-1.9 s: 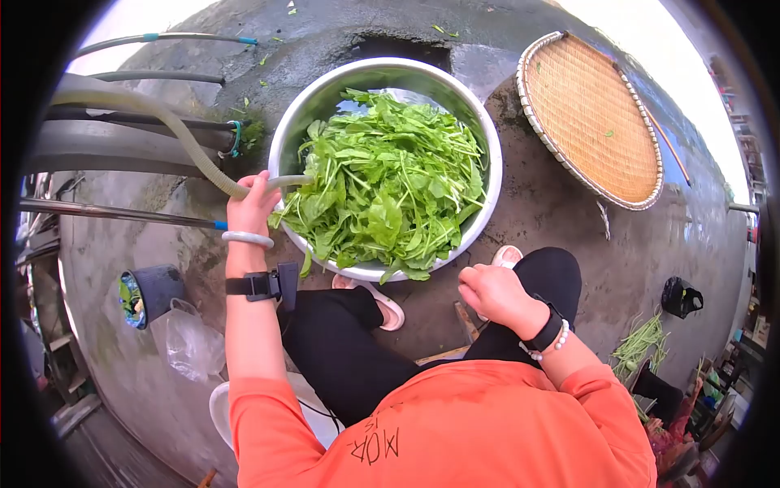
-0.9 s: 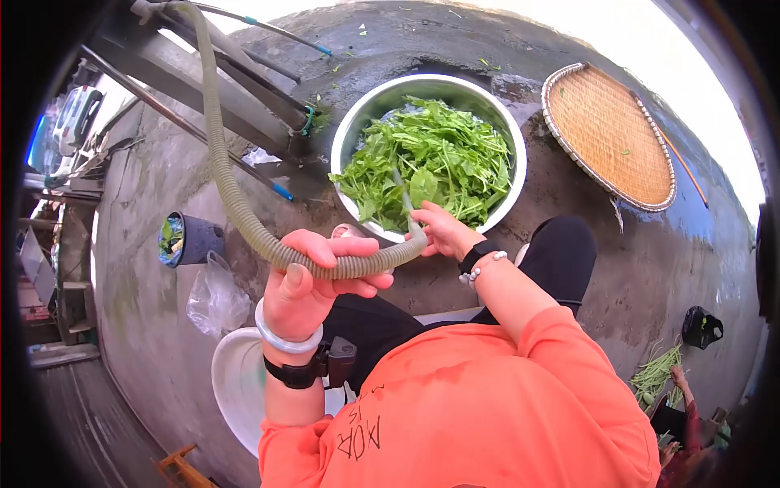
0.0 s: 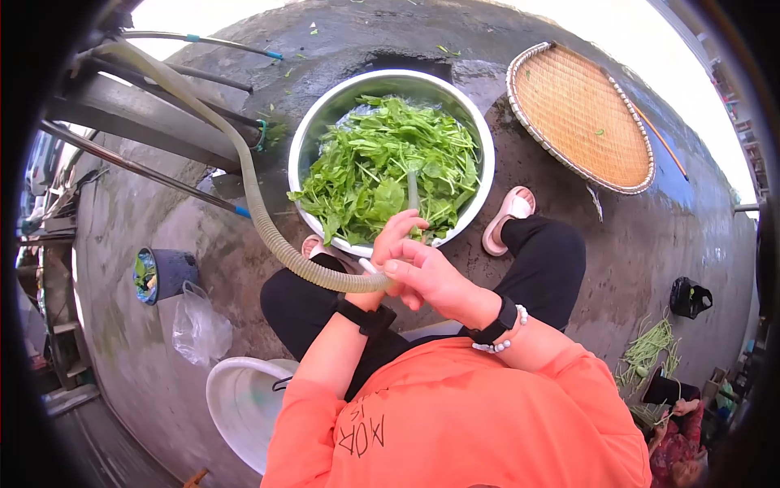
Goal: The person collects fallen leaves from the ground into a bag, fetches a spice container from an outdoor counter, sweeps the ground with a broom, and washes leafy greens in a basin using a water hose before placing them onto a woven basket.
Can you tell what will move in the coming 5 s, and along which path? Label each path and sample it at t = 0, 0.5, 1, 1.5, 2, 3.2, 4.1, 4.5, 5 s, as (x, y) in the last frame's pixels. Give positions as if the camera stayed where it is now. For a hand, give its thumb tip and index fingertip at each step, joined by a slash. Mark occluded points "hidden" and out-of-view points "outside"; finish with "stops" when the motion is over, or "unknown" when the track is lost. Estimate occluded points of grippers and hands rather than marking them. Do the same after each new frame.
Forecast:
ribbed water hose: (292, 260) (291, 174) (280, 157) (292, 148) (298, 145) (298, 152) (290, 171) stops
pale green leaf with stem: hidden hidden hidden hidden hidden (449, 94) (418, 35) hidden hidden
left hand: (421, 247)/(417, 215) (363, 183)/(369, 181) (336, 168)/(343, 167) (346, 159)/(353, 156) (349, 159)/(359, 157) (351, 162)/(360, 156) (344, 174)/(353, 161) (346, 171)/(353, 157) (340, 172)/(348, 161)
right hand: (388, 262)/(381, 261) (437, 173)/(456, 176) (372, 151)/(390, 158) (423, 148)/(420, 147) (441, 144)/(436, 134) (456, 96)/(456, 95) (421, 29)/(420, 28) (407, 60)/(415, 52) (422, 137)/(411, 122)

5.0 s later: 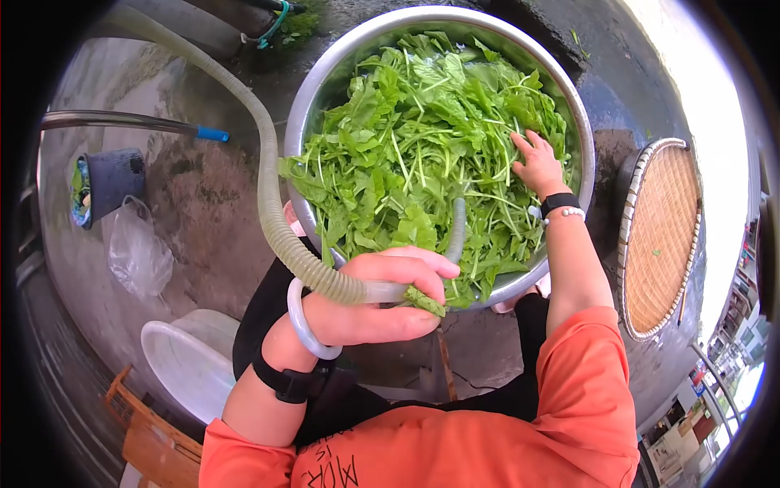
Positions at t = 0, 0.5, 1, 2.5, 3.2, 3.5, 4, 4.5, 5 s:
ribbed water hose: (288, 248) (278, 266) (290, 251) (301, 242) (314, 242) (316, 220) (333, 215) (304, 210) (329, 191)
wilted green leaf: hidden hidden hidden hidden (551, 181) (546, 200) (482, 217) (447, 225) (452, 234)
left hand: (415, 317)/(440, 300) (398, 336)/(412, 332) (414, 337)/(422, 331) (425, 327)/(434, 322) (434, 324)/(444, 322) (435, 306)/(452, 302) (425, 295)/(457, 251) (420, 245)/(424, 256) (442, 247)/(441, 252)
right hand: (517, 163)/(514, 131) (488, 174)/(479, 137) (451, 166)/(445, 162) (455, 158)/(461, 155) (559, 188)/(558, 195) (558, 204)/(556, 205) (518, 225)/(515, 222) (485, 227)/(470, 207) (460, 238)/(452, 225)

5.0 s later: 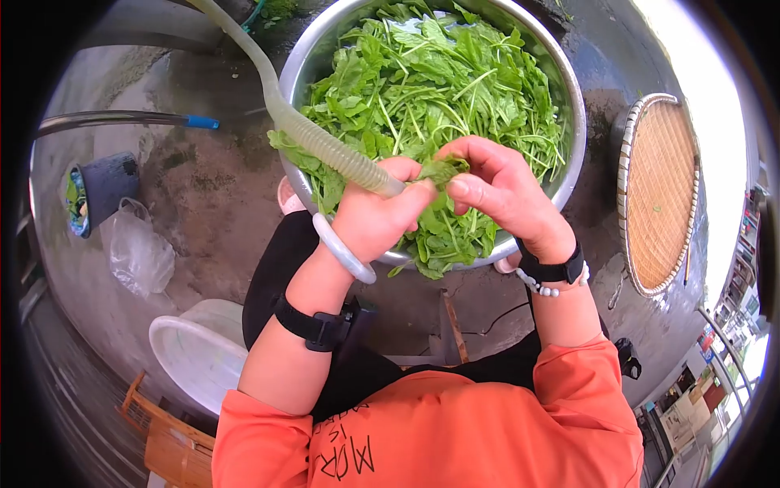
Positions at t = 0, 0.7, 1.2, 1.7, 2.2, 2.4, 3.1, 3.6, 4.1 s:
ribbed water hose: (317, 142) (314, 152) (348, 157) (410, 162) (429, 231) (436, 228) (463, 191) (470, 194) (463, 175)
wilted green leaf: (441, 171) outside hidden hidden hidden hidden hidden hidden hidden
left hand: (432, 185)/(433, 192) (446, 206)/(445, 206) (447, 239)/(462, 200) (410, 208)/(414, 193) (418, 226)/(434, 212) (400, 210)/(415, 200) (413, 149)/(432, 121) (419, 121)/(429, 81) (392, 134)/(368, 104)
right hand: (449, 172)/(441, 163) outside (461, 218)/(462, 201) (521, 262)/(523, 246) (528, 293)/(535, 278) (534, 278)/(541, 267) (560, 252)/(568, 237) (563, 252)/(572, 233) (563, 238)/(573, 221)

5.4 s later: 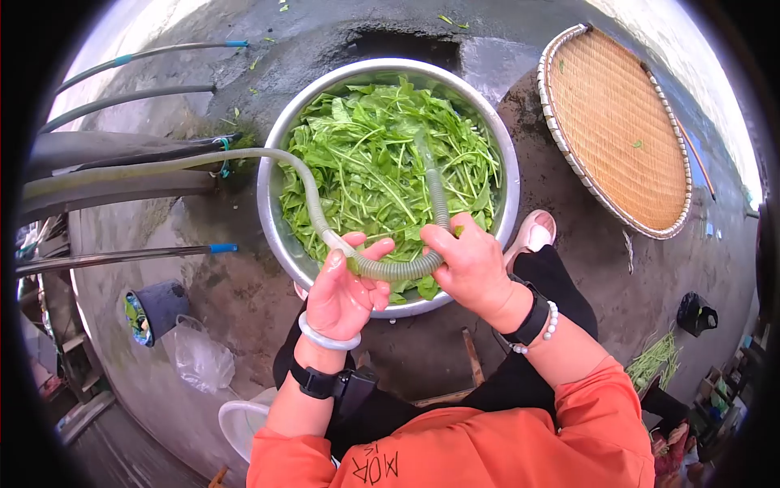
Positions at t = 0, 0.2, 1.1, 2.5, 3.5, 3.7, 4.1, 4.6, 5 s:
ribbed water hose: (324, 232) (304, 220) (318, 221) (336, 222) (292, 246) (281, 244) (283, 237) (294, 219) (291, 214)
left hand: (343, 254)/(360, 233) (342, 241)/(351, 233) (320, 227)/(326, 230) (435, 291)/(428, 244) (386, 293)/(366, 282) (378, 270)/(356, 264) (375, 255)/(358, 244) (384, 247)/(370, 232) (377, 233)/(363, 217)
right hand: (436, 254)/(431, 235) (438, 252)/(425, 221) (434, 210)/(440, 181) (437, 231)/(447, 194) (443, 180)/(438, 152) (445, 160)/(437, 140) (459, 166)/(453, 132) (490, 139)/(480, 135) (497, 140)/(491, 131)

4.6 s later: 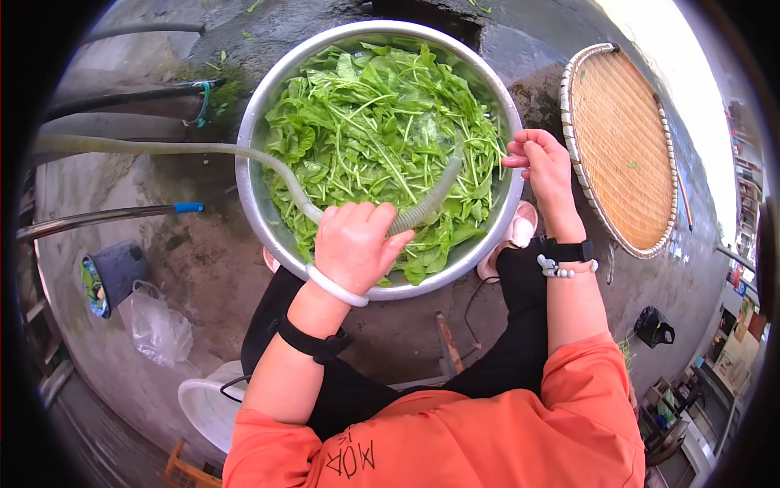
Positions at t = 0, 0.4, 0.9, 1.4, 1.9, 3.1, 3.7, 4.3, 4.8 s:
ribbed water hose: (296, 189) (295, 182) (286, 183) (291, 184) (274, 187) (276, 165) (282, 169) (279, 180) (268, 183)
left hand: (402, 235)/(388, 216) (400, 219)/(386, 198) (394, 216)/(378, 198) (395, 225)/(379, 209) (379, 223)/(364, 209) (372, 218)/(356, 197) (380, 223)/(365, 203) (375, 223)/(361, 204) (367, 220)/(350, 202)
right hand: (528, 138)/(517, 131) (535, 141)/(528, 130) (520, 141)/(516, 149) (526, 155)/(513, 138) (473, 113)/(485, 88) (432, 131)/(435, 106) (442, 132)/(462, 107) (442, 137)/(463, 101) (453, 125)/(450, 97)

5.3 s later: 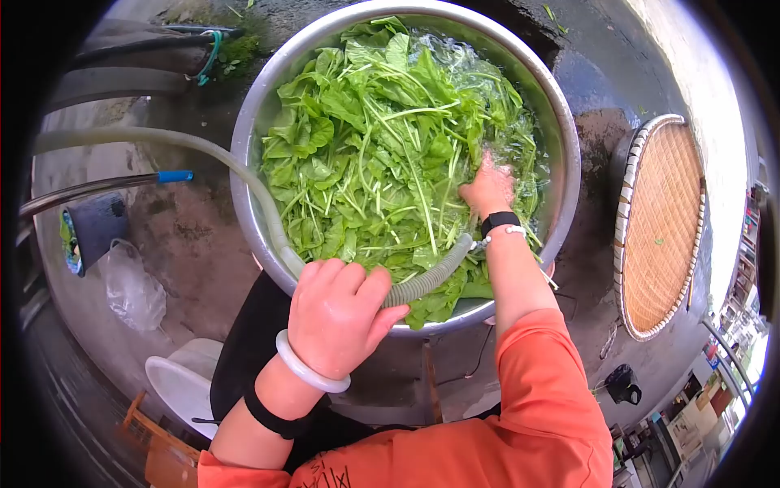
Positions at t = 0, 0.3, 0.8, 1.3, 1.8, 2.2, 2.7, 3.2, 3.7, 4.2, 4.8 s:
ribbed water hose: (273, 220) (256, 222) (272, 227) (297, 230) (287, 210) (316, 228) (328, 213) (333, 213) (277, 212) (256, 216) (273, 207)
round woven bamboo tray: (661, 226) (661, 226) (661, 226) (661, 226) (661, 226) (661, 226) (661, 228) (649, 197) stops
bunch of leafy greens: (497, 159) (500, 167) (687, 216) (663, 230) stops
handful of leafy greens: hidden hidden hidden hidden hidden hidden hidden hidden (506, 199) (501, 174) (504, 155)
left hand: (394, 306)/(381, 283) (387, 298)/(371, 278) (408, 292)/(392, 273) (410, 286)/(396, 270) (398, 283)/(385, 264) (412, 299)/(401, 279) (410, 301)/(407, 278) (420, 303)/(412, 285) (393, 294)/(380, 274) (376, 290)/(363, 265) (392, 292)/(378, 268)
right hand: (464, 187)/(490, 149) (503, 179)/(510, 136) (724, 279)/(735, 230) (599, 237)/(619, 197) (455, 230)/(459, 208) (535, 231)/(543, 199) (634, 282)/(628, 271) (627, 295)/(621, 289) (522, 192)/(548, 152) (494, 195)/(494, 180) (477, 193)/(487, 172)

